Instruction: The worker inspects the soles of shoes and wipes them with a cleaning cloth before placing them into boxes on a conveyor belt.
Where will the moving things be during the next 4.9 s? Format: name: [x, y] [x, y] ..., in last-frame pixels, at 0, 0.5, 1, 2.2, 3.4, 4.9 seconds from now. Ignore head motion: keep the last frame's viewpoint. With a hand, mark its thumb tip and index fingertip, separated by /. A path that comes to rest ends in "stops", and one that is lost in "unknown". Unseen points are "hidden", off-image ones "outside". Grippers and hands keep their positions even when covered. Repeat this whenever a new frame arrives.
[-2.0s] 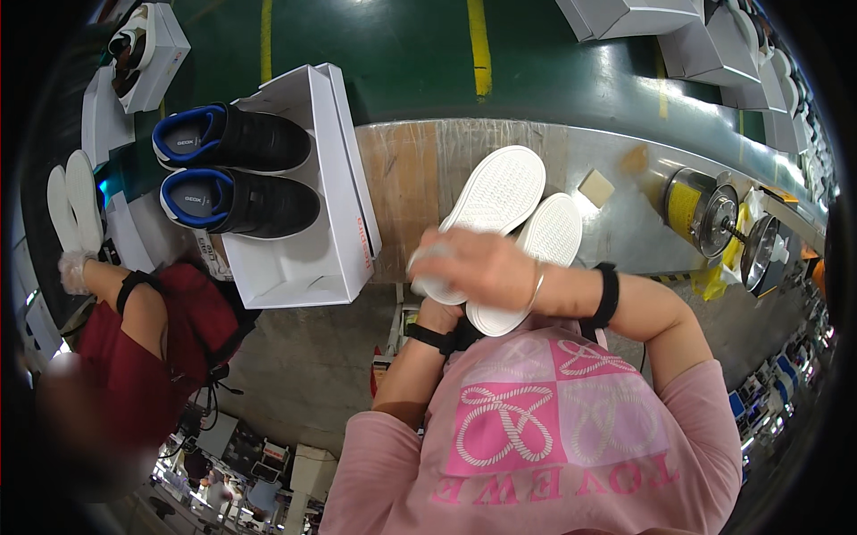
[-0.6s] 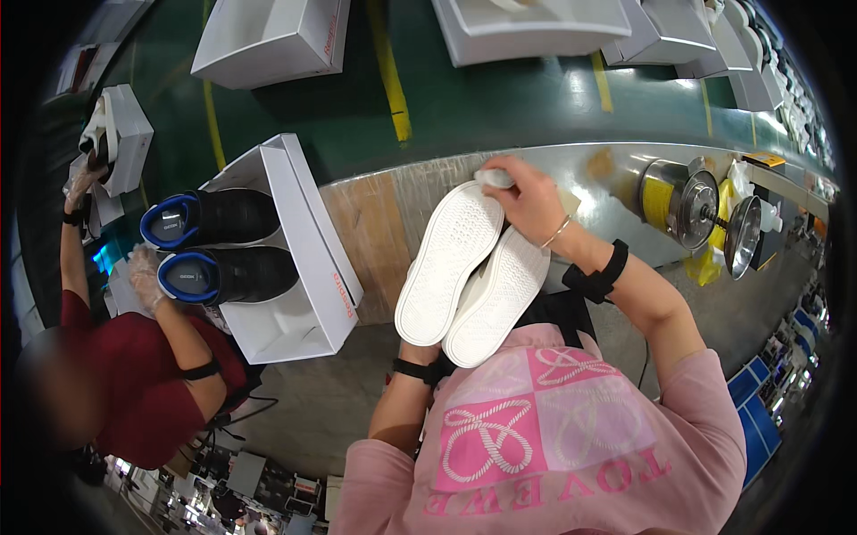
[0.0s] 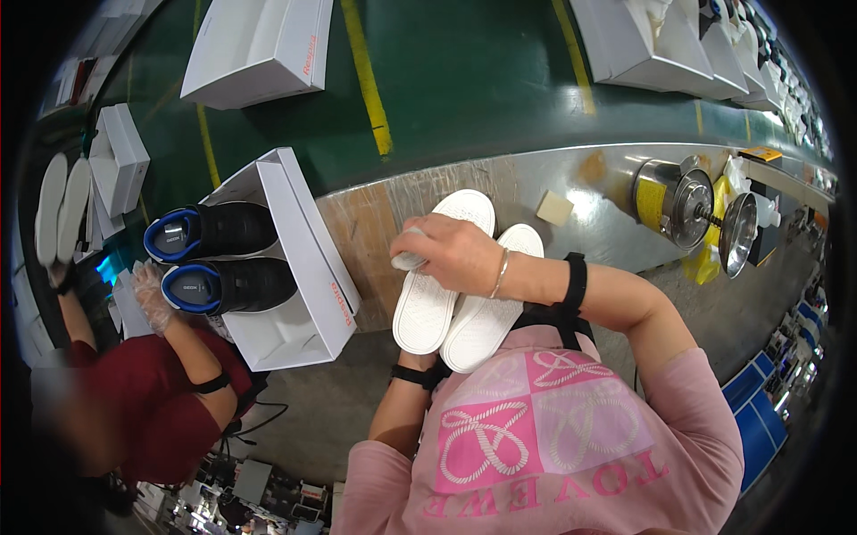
small white cleaning cloth: [408, 254] [476, 251] [478, 262] [443, 369] [531, 233] [506, 303]
right hand: [420, 263]/[401, 249] [484, 260]/[472, 250] [492, 267]/[472, 262] [466, 372]/[439, 376] [527, 247]/[529, 227] [512, 315]/[504, 306]

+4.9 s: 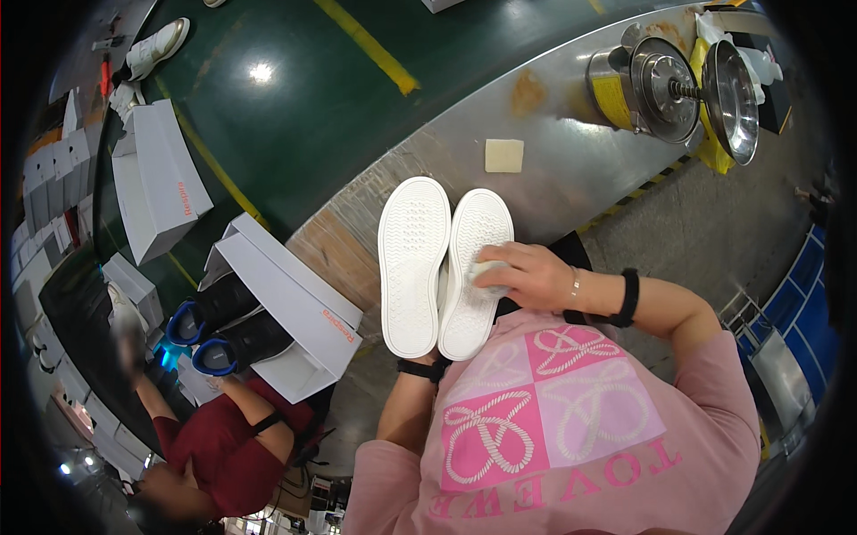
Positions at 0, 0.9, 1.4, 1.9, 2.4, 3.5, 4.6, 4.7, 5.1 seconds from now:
pair of white and beige sneakers: hidden hidden hidden hidden [365, 224] [125, 252] stops
small white cleaning cloth: [487, 274] [494, 254] [468, 338] [430, 343] [484, 148] [421, 160] [461, 129] [457, 125] [462, 114]
pair of white and beige sneakers: hidden hidden hidden hidden hidden [149, 42] [149, 42] [149, 42] [181, 33]
right hand: [501, 282]/[482, 279] [510, 264]/[488, 266] [493, 343]/[470, 354] [466, 332]/[432, 348] [477, 159]/[475, 137] [416, 170]/[416, 147] [453, 141]/[453, 118] [453, 138]/[453, 115] [455, 125]/[457, 103]

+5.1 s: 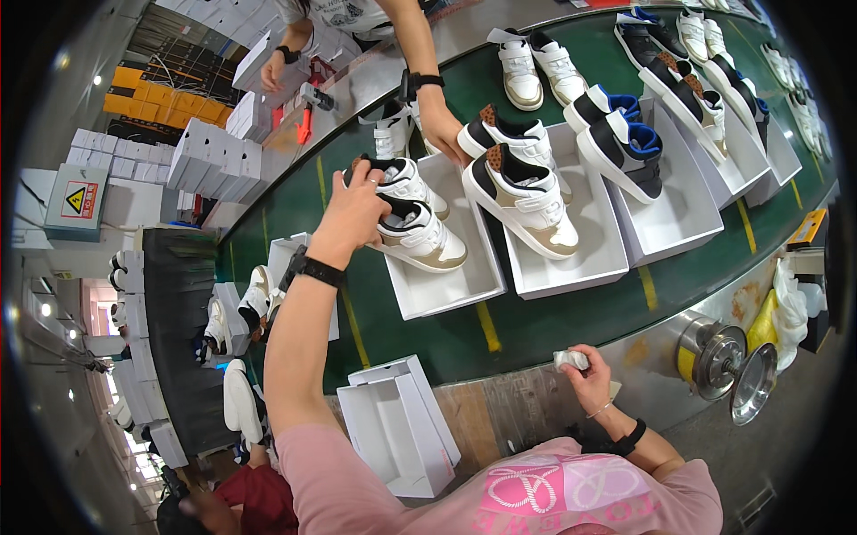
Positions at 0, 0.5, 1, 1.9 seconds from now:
small white cleaning cloth: [570, 360] [591, 374] [743, 397] [770, 352]
pair of white and beige sneakers: [408, 214] [366, 248] [531, 415] [559, 409]
left hand: [371, 242]/[383, 219] [346, 316]/[322, 294] [527, 456]/[508, 452] [534, 429]/[548, 405]
right hand: [563, 366]/[571, 351] [583, 381]/[592, 364] [732, 402]/[751, 396] [767, 353]/[777, 338]

